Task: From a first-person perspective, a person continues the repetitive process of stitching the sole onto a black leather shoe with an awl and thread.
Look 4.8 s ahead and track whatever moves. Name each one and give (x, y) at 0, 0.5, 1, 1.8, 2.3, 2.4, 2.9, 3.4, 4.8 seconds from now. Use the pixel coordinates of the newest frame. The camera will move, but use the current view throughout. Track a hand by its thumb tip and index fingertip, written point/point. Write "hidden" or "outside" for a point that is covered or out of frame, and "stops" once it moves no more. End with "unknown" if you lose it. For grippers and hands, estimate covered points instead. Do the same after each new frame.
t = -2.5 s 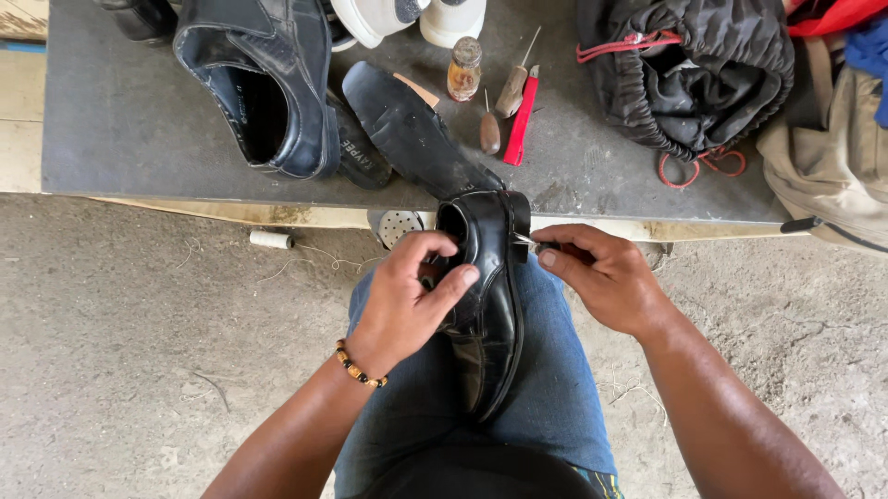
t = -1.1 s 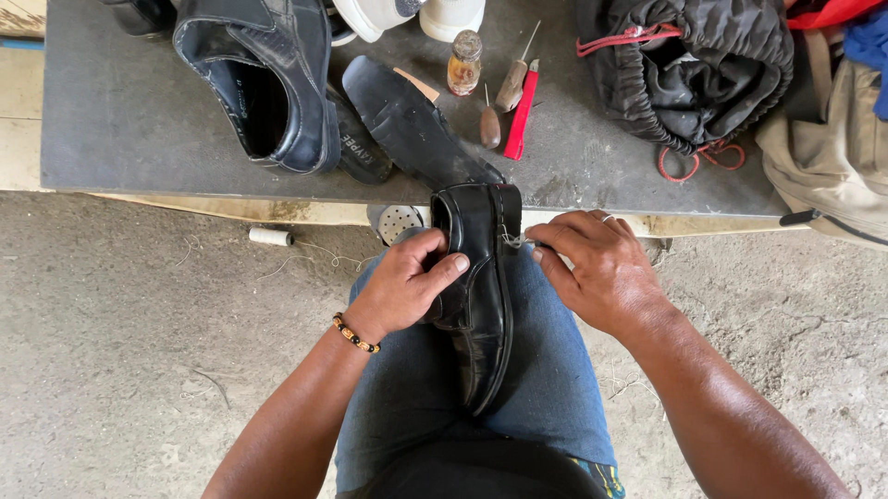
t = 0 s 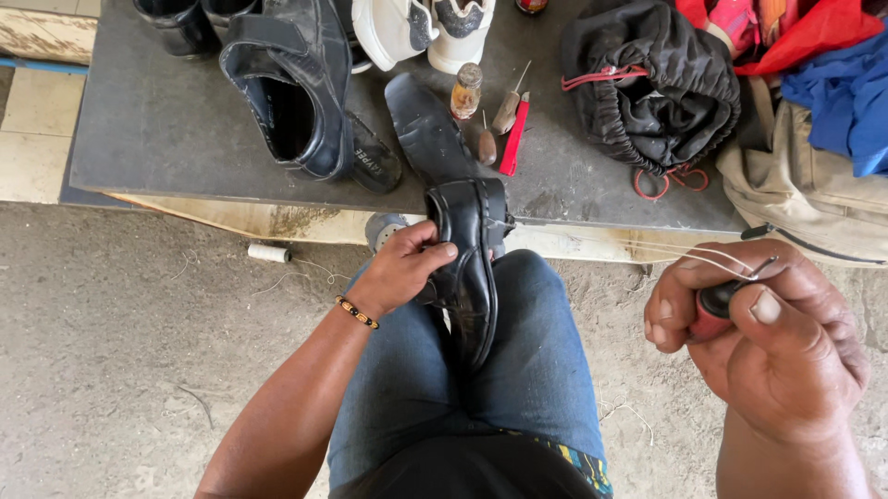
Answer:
black leather shoe: (469, 277) (482, 313) (455, 355) (489, 342) (484, 339) (484, 344) (491, 358) (489, 345) (490, 342)
stitching awl with red and black handle: (719, 302) (873, 289) (682, 293) (567, 295) (603, 295) (602, 297) (590, 280) (545, 285) (553, 267)
white stitching thread: (673, 251) (671, 214) (703, 257) (526, 279) (538, 281) (538, 280) (539, 276) (515, 264) (527, 257)
left hand: (456, 255)/(435, 265) (470, 277)/(443, 284) (467, 289)/(457, 295) (471, 305)/(455, 313) (468, 308)/(451, 314) (468, 309)/(457, 310) (541, 290)/(543, 278) (507, 254)/(504, 257) (520, 269)/(520, 260)
right hand: (752, 307)/(692, 282) (826, 293)/(822, 268) (794, 302)/(776, 274) (538, 307)/(541, 293) (570, 306)/(565, 314) (574, 305)/(569, 313) (559, 284)/(563, 288) (543, 295)/(538, 279) (549, 278)/(547, 259)

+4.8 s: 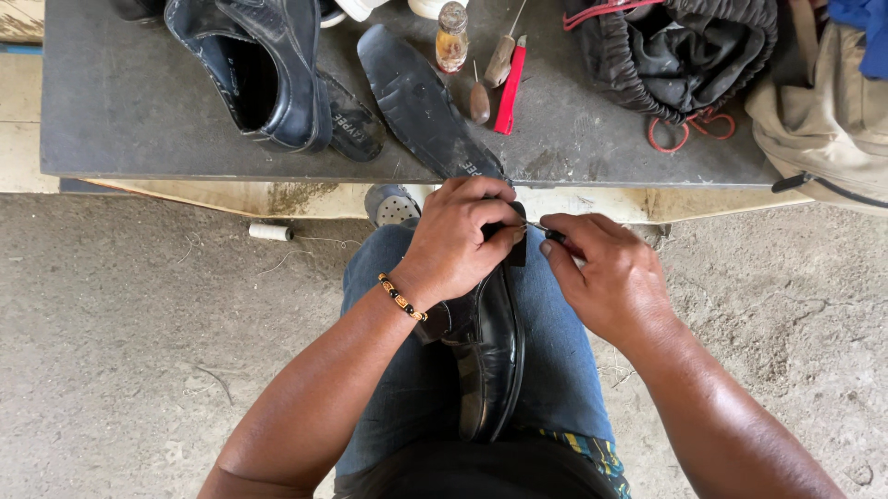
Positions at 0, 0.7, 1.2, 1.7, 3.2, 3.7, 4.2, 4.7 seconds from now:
black leather shoe: (490, 319) (464, 314) (492, 339) (492, 338) (497, 321) (495, 321) (489, 312) (475, 373)
stitching awl with red and black handle: (555, 236) (710, 300) (609, 269) (601, 287) (579, 269) (568, 272) (645, 269) (589, 344)
white stitching thread: (526, 226) (579, 235) (542, 263) (529, 251) (459, 242) (455, 234) (549, 256) (271, 475)
left hand: (520, 239)/(519, 230) (480, 229)/(485, 230) (520, 252)/(520, 253) (514, 228)/(529, 212) (460, 255)/(439, 257) (435, 233)/(405, 248) (488, 276)/(493, 266) (490, 429)/(506, 386)
right hand: (551, 249)/(547, 228) (743, 315)/(693, 268) (577, 269)/(575, 255) (587, 258)/(576, 260) (522, 279)/(566, 288) (525, 274)/(558, 290) (604, 261)/(599, 254) (533, 402)/(542, 261)

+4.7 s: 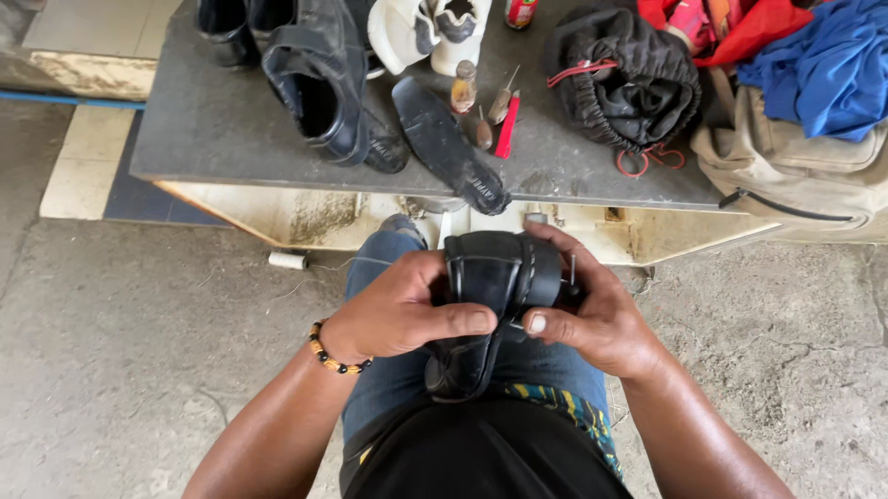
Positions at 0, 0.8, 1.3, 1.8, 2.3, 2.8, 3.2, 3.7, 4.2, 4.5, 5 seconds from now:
black leather shoe: (483, 302) (485, 333) (485, 323) (494, 314) (496, 312) (495, 313) (484, 311) (487, 316) (496, 314) (492, 312) (503, 307)
stitching awl with red and black handle: (572, 288) (576, 331) (571, 323) hidden hidden hidden hidden (555, 335) (573, 324) (565, 321) hidden
white stitching thread: (372, 261) (372, 261) (390, 286) (402, 303) (434, 291) (439, 286) (432, 280) (444, 290) (414, 286) (450, 287) (369, 297)
left hand: (495, 327)/(507, 300) (480, 330)/(500, 323) (455, 333)/(432, 346) (418, 333)/(421, 330) (402, 318)/(395, 290) (445, 337)/(426, 305) (411, 330)/(411, 297) (409, 319)/(434, 282) (435, 379)/(445, 354) (439, 306)/(433, 277) (516, 288)/(516, 261)
right hand: (528, 331)/(534, 232) (528, 373)/(538, 270) (534, 343)/(546, 253) (553, 323)/(557, 245) (556, 321)/(564, 247) (561, 315)/(567, 244) (548, 311)/(555, 240) (552, 310)/(553, 236) (568, 286)/(563, 230) (560, 291)/(559, 228) (535, 220)/(530, 220)

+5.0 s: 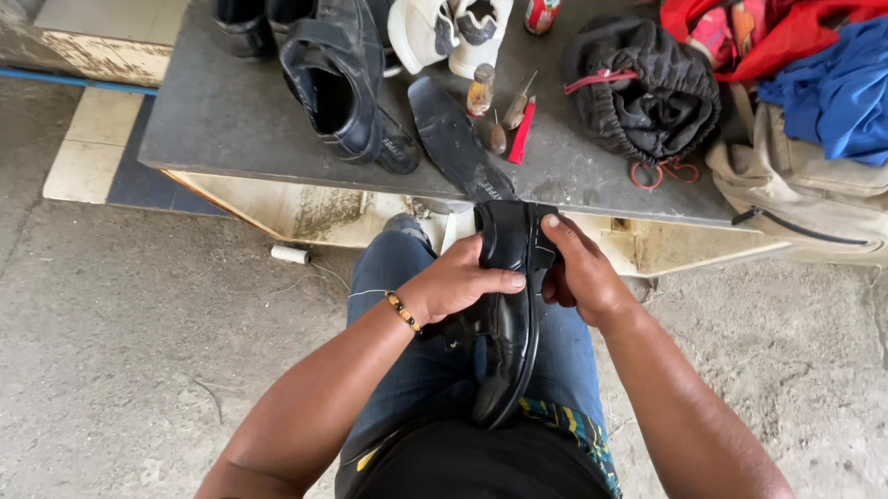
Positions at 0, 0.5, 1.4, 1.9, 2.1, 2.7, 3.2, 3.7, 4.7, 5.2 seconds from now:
black leather shoe: (509, 310) (509, 315) (454, 301) (486, 301) (503, 308) (505, 296) (504, 296) (504, 293) (504, 301) (505, 301)
stitching awl with red and black handle: hidden hidden (572, 295) (567, 299) (570, 304) (567, 284) (566, 281) (571, 290) (558, 274) (549, 278)
white stitching thread: (368, 292) (368, 292) (530, 288) (534, 263) (540, 283) stops
left hand: (524, 293)/(525, 264) (533, 278)/(532, 263) (480, 276)/(483, 259) (502, 278)/(504, 258) (520, 298)/(524, 279) (519, 290)/(525, 260) (519, 285)/(521, 260) (521, 282)/(523, 257) (520, 289)/(524, 262) (526, 294)/(530, 270)
right hand: (546, 223)/(540, 223) (544, 242)/(546, 251) (565, 300)/(543, 292) (568, 306)/(549, 298) (565, 319)/(555, 300) (561, 293)/(548, 271) (563, 288)/(548, 270) (566, 299)/(549, 284) (568, 284)/(547, 272) (573, 293)/(552, 280)

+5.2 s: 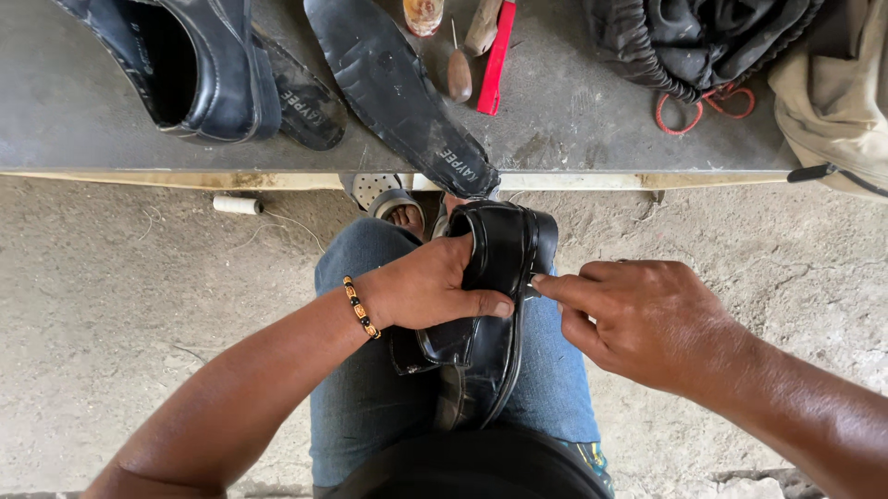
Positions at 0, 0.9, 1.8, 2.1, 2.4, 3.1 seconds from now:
black leather shoe: (483, 322) (491, 290) (482, 319) (477, 327) (483, 322) (478, 331)
stitching awl with red and black handle: (538, 288) (534, 282) (562, 282) (560, 284) (565, 281) (542, 274)
white stitching thread: (530, 297) (530, 297) (530, 297) (452, 256) (457, 260) hidden
left hand: (508, 316)/(514, 272) (523, 317)/(528, 273) (458, 285)/(472, 271) (424, 284)/(433, 277) (441, 281)/(431, 237) (455, 275)/(470, 268)
right hand: (569, 312)/(543, 290) (553, 295)/(543, 287) (542, 301)/(553, 275) (541, 299)/(546, 278) (544, 297)/(553, 273) (532, 291)/(558, 282)

